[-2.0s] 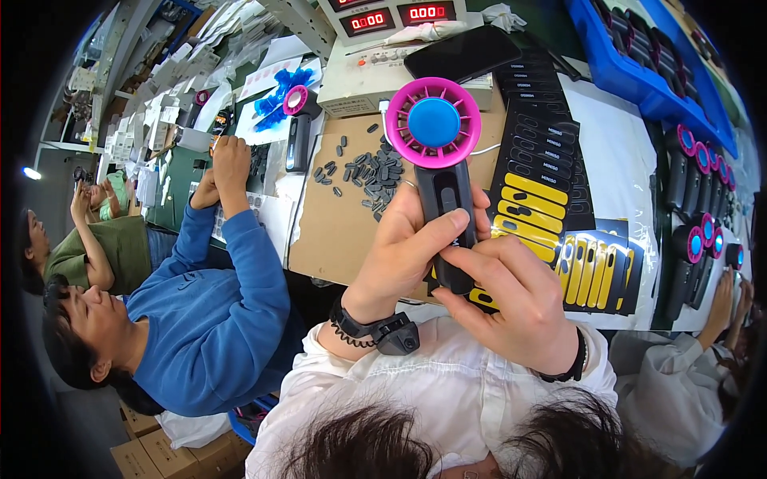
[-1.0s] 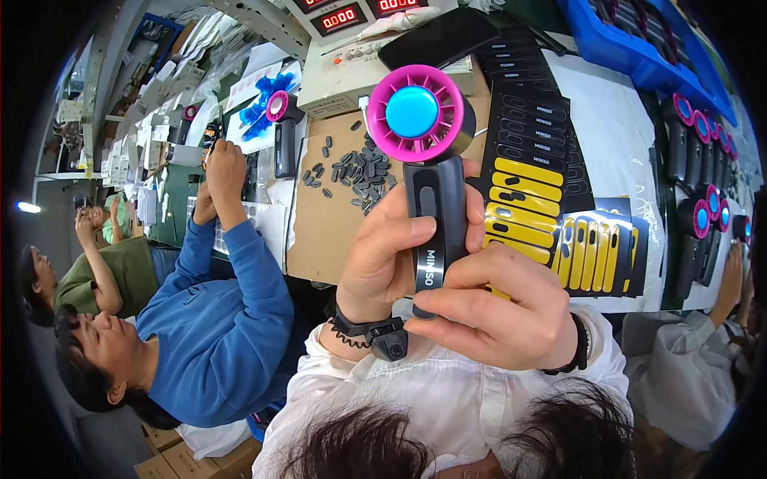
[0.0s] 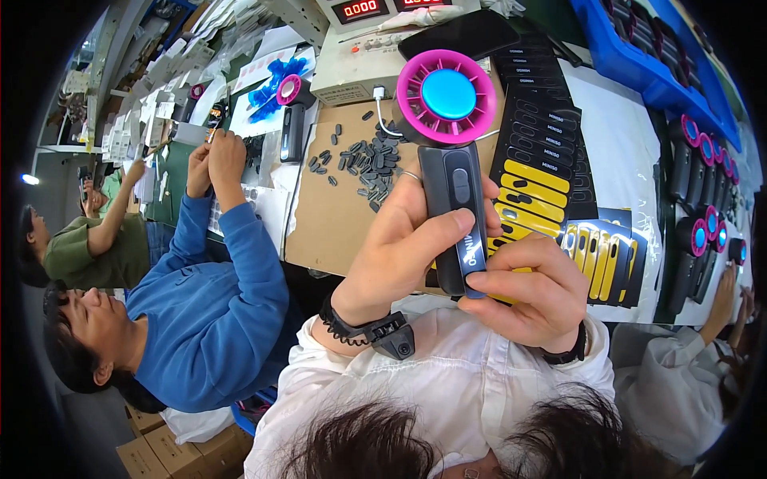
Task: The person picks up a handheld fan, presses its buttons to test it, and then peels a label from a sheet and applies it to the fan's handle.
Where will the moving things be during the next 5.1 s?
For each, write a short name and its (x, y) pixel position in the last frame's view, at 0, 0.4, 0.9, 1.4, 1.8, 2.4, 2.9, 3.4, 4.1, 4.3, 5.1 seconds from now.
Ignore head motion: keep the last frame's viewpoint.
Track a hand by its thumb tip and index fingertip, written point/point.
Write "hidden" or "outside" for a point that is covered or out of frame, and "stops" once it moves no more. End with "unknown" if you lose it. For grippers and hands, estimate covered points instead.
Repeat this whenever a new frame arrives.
black handheld fan with pink and blue head: (452, 168) (453, 171) (450, 167) (451, 162) (448, 162) (460, 170) (462, 172) (478, 181) (486, 189) stops
left hand: (465, 209)/(476, 169) (455, 182)/(480, 168) (435, 168)/(472, 169) (429, 164)/(474, 171) (430, 167)/(471, 169) (442, 181)/(473, 177) (443, 182)/(474, 177) (457, 195)/(488, 188) (456, 272)/(504, 198) (451, 278)/(503, 197) (459, 273)/(507, 201)
right hand: (460, 304)/(478, 277) (457, 308)/(474, 282) (459, 300)/(477, 276) (468, 285)/(484, 251) (470, 279)/(481, 248) (478, 284)/(464, 273) (477, 288)/(461, 281) (474, 303)/(462, 317) (477, 309)/(463, 312) (468, 318)/(473, 318) (501, 308)/(494, 283)

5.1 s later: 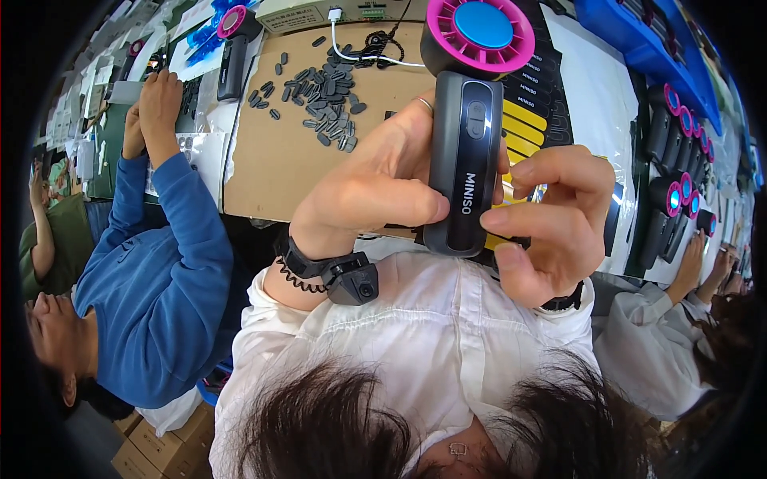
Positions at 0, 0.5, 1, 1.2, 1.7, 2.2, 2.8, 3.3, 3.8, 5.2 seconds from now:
black handheld fan with pink and blue head: (469, 110) (472, 113) (477, 115) (473, 111) (473, 120) (477, 121) (465, 116) (463, 109) (453, 107) (468, 18)
left hand: (438, 206)/(490, 125) (437, 209)/(488, 121) (457, 212)/(491, 116) (462, 215)/(489, 102) (458, 218)/(478, 111) (469, 219)/(476, 91) (459, 120)/(469, 77) (439, 89)/(474, 77) (461, 129)/(469, 99) outside/(539, 24)
right hand: (492, 250)/(485, 219) (523, 223)/(508, 196) (519, 228)/(510, 178) (517, 161)/(541, 63) (475, 190)/(526, 47) (472, 125)/(506, 26) (482, 115)/(507, 32) (471, 171)/(514, 20) (490, 190)/(526, 33) (540, 164)/(547, 44)

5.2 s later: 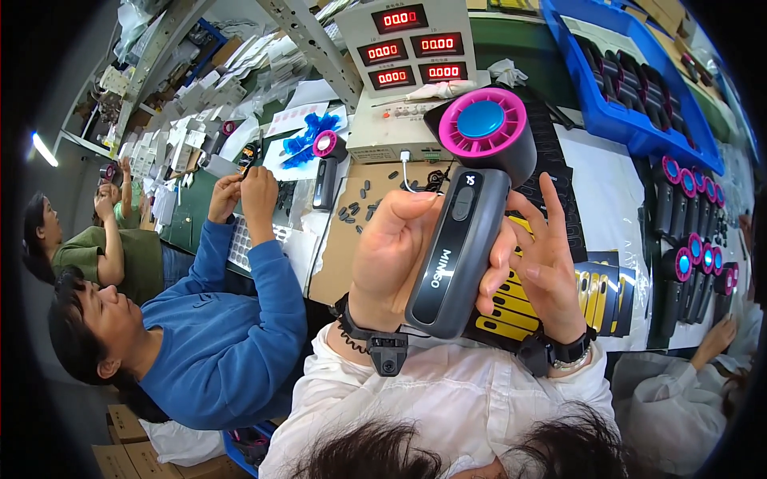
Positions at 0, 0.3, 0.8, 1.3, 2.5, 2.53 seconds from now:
black handheld fan with pink and blue head: (472, 201) (489, 198) (507, 211) (510, 211) (489, 216) (490, 217)
left hand: (422, 189)/(505, 196) (470, 225)/(519, 193) (518, 278)/(509, 189) (526, 279)/(511, 183) (481, 263)/(497, 215) (484, 264)/(499, 216)
right hand: (528, 268)/(543, 177) (540, 267)/(553, 176) (554, 227)/(547, 147) (539, 213)/(536, 140) (498, 241)/(517, 144) (496, 243)/(516, 144)

